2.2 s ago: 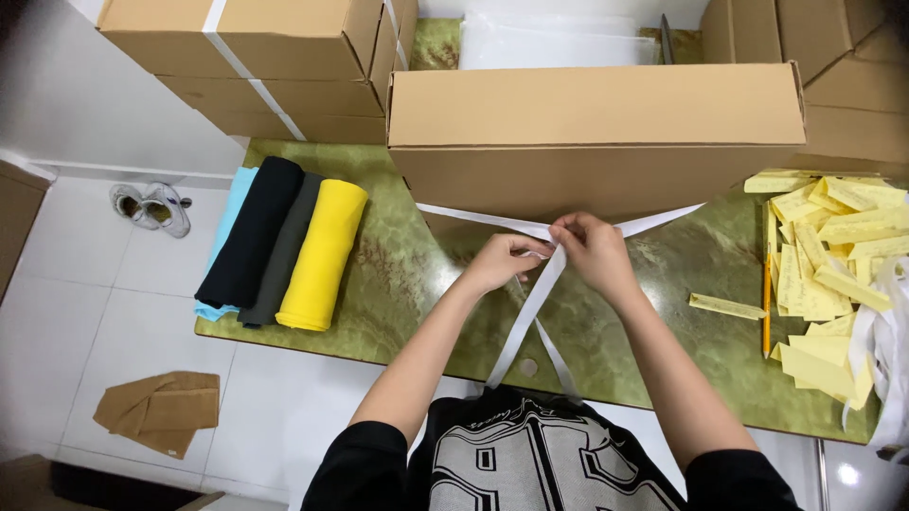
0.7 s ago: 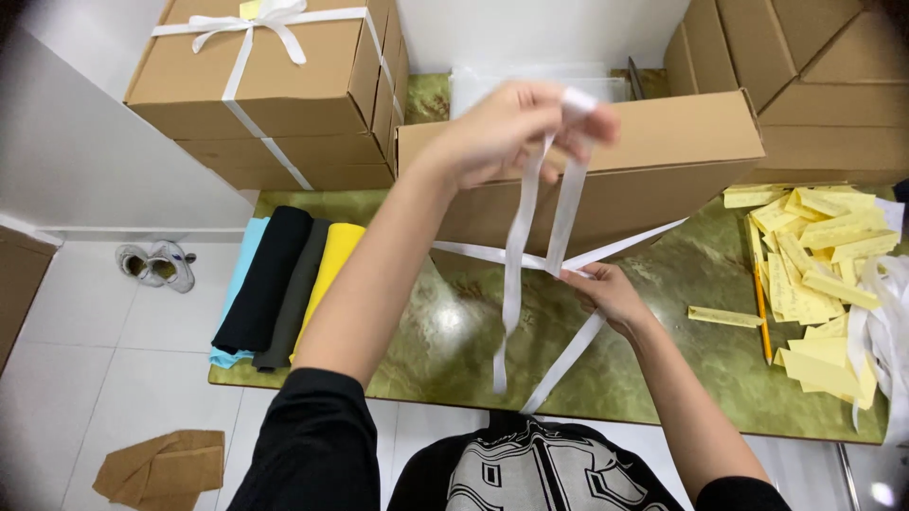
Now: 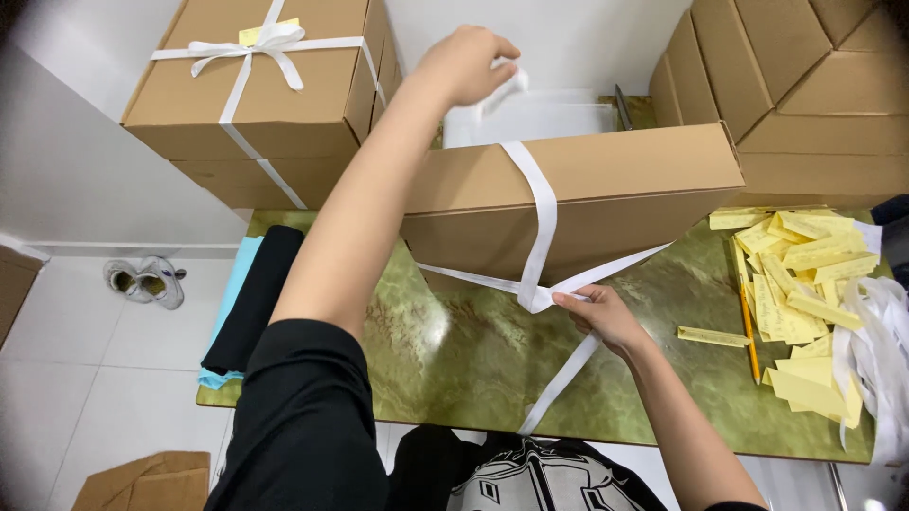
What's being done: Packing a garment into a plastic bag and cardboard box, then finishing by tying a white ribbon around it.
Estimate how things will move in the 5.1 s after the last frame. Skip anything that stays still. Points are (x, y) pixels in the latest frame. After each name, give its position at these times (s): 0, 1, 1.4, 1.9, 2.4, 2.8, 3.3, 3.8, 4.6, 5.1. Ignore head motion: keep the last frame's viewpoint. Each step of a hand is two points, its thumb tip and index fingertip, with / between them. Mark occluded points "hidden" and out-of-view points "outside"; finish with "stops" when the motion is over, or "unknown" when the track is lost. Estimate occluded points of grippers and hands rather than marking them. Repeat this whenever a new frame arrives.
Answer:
flat brown cardboard box: (565, 202) (565, 202) (565, 202) (563, 195) (567, 194) (559, 199) (551, 211) (515, 218) (511, 353) (512, 296)
white ribbon: (534, 294) (554, 286) (542, 270) (542, 253) (542, 253) (535, 258) (534, 277) (493, 290) (488, 309) (488, 305)
left hand: (510, 65)/(515, 56) (584, 232)/(566, 234) (569, 179)/(524, 182) (564, 168)/(547, 169) (575, 170)/(562, 135) (558, 217)/(561, 134) (520, 199)/(526, 111) (435, 200)/(454, 119) (476, 403)/(502, 316) (508, 389)/(521, 378)
right hand: (554, 296)/(558, 307) (560, 290)/(561, 300) (549, 281)/(535, 287) (542, 266)/(532, 273) (543, 266)/(532, 272) (534, 277)/(525, 291) (534, 323)/(566, 342) (553, 314)/(549, 304) (536, 198)/(528, 193) (533, 283)/(532, 266)

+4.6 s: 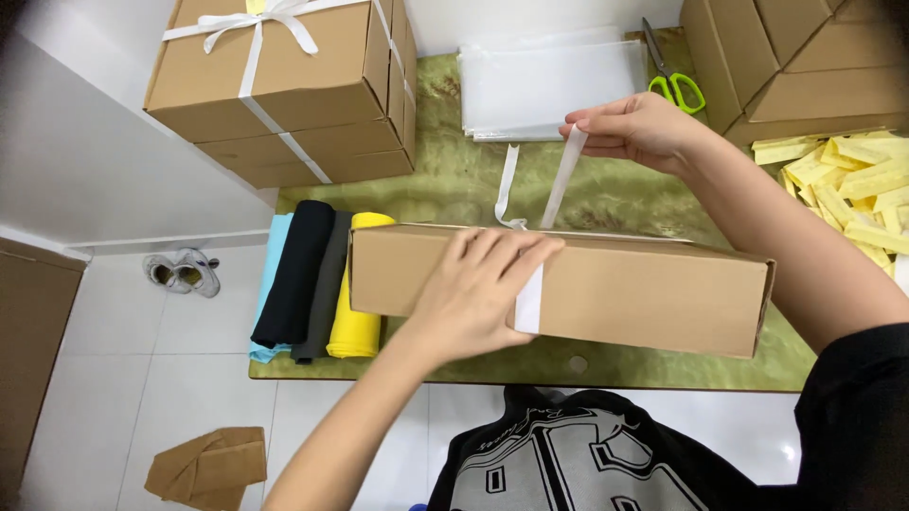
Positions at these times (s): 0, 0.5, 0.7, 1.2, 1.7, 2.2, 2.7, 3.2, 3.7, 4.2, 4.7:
flat brown cardboard box: (561, 288) (550, 242) stops
left hand: (530, 337)/(555, 243) (554, 333)/(568, 319) (558, 334)/(563, 310) (550, 317)/(559, 291) (547, 293)/(549, 261) (535, 208)/(533, 178) (525, 86)/(529, 82) (545, 181)/(556, 142) (555, 49)/(560, 62) (523, 99)/(508, 97) (544, 184)/(539, 183)
right hand: (577, 126)/(567, 124) (577, 220)/(574, 204) (561, 283)/(559, 264) (561, 342)/(561, 323) (585, 223)/(569, 205) (560, 217)/(553, 192) stops

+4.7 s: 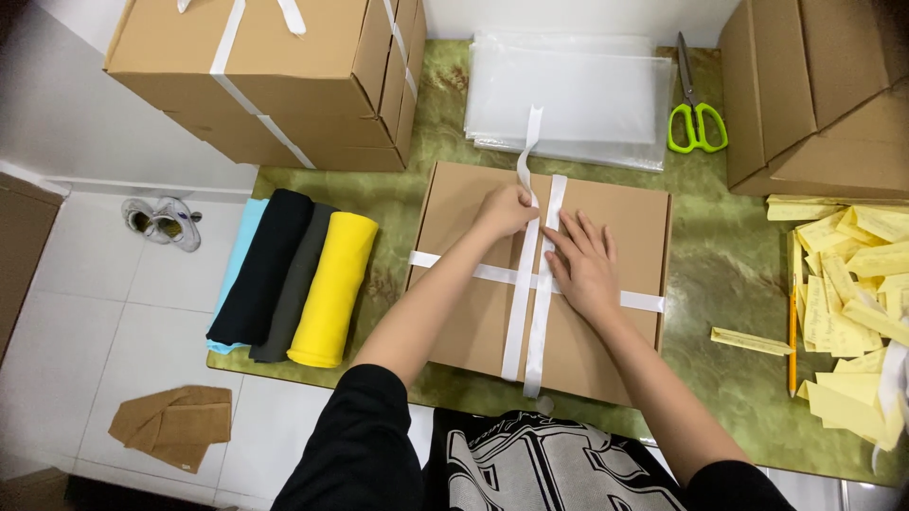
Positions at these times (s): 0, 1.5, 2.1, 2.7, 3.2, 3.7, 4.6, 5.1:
flat brown cardboard box: (538, 281) (538, 281) (538, 281) (540, 299) (543, 318) (544, 301) stops
white ribbon: (533, 280) (534, 281) (533, 285) (535, 298) (536, 319) (538, 327) (529, 332) (532, 352)
left hand: (536, 212)/(531, 210) (527, 247)/(518, 219) (528, 254)/(522, 232) (532, 267)/(527, 232) (534, 291)/(538, 257) (536, 297)/(539, 264) (518, 409)/(515, 370) (515, 422)/(519, 386)
right hand: (546, 254)/(543, 231) (562, 204)/(565, 170) (557, 187)/(551, 179) (562, 197)/(559, 195) (563, 217)/(559, 225) (573, 263)/(568, 252) (535, 396)/(541, 396) (531, 421)/(535, 426)

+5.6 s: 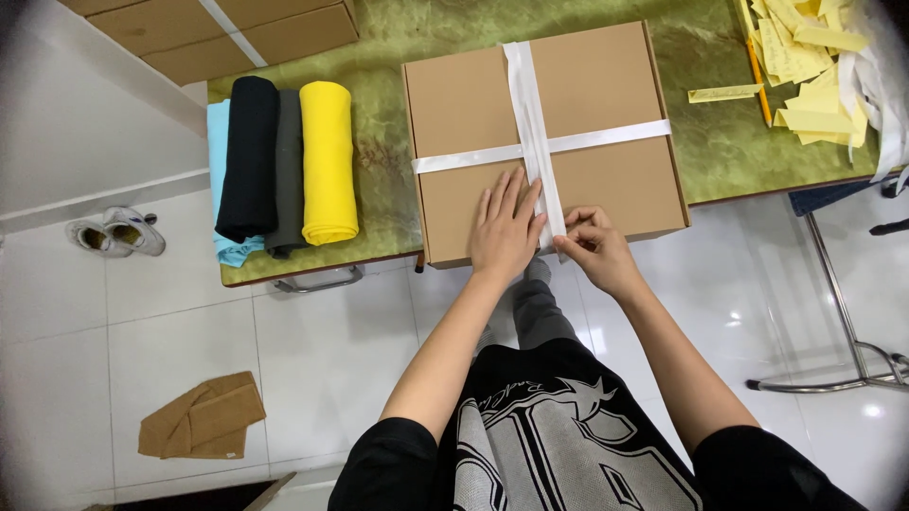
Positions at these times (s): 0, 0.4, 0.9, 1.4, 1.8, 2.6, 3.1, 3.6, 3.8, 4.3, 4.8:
white ribbon: (537, 148) (534, 148) (524, 129) (511, 95) (512, 87) (513, 102) (513, 100) (512, 95) stops
left hand: (544, 215)/(538, 181) (544, 215)/(538, 183) (532, 194)/(527, 162) (517, 158)/(514, 125) (511, 144)/(505, 113) (510, 117)/(506, 104) (519, 117)/(515, 109) (521, 111)/(520, 106) (526, 114)/(524, 111) (522, 124)/(520, 101) (520, 127)/(518, 99)
right hand: (554, 240)/(562, 250) (561, 246)/(569, 268) (567, 207)/(559, 231) (535, 184)/(535, 204) (565, 52)/(563, 62) (527, 32)/(525, 39) (528, 23)/(527, 32) (526, 34)/(528, 43) (534, 31)/(537, 38) (530, 34)/(527, 44) (519, 50)/(522, 60)

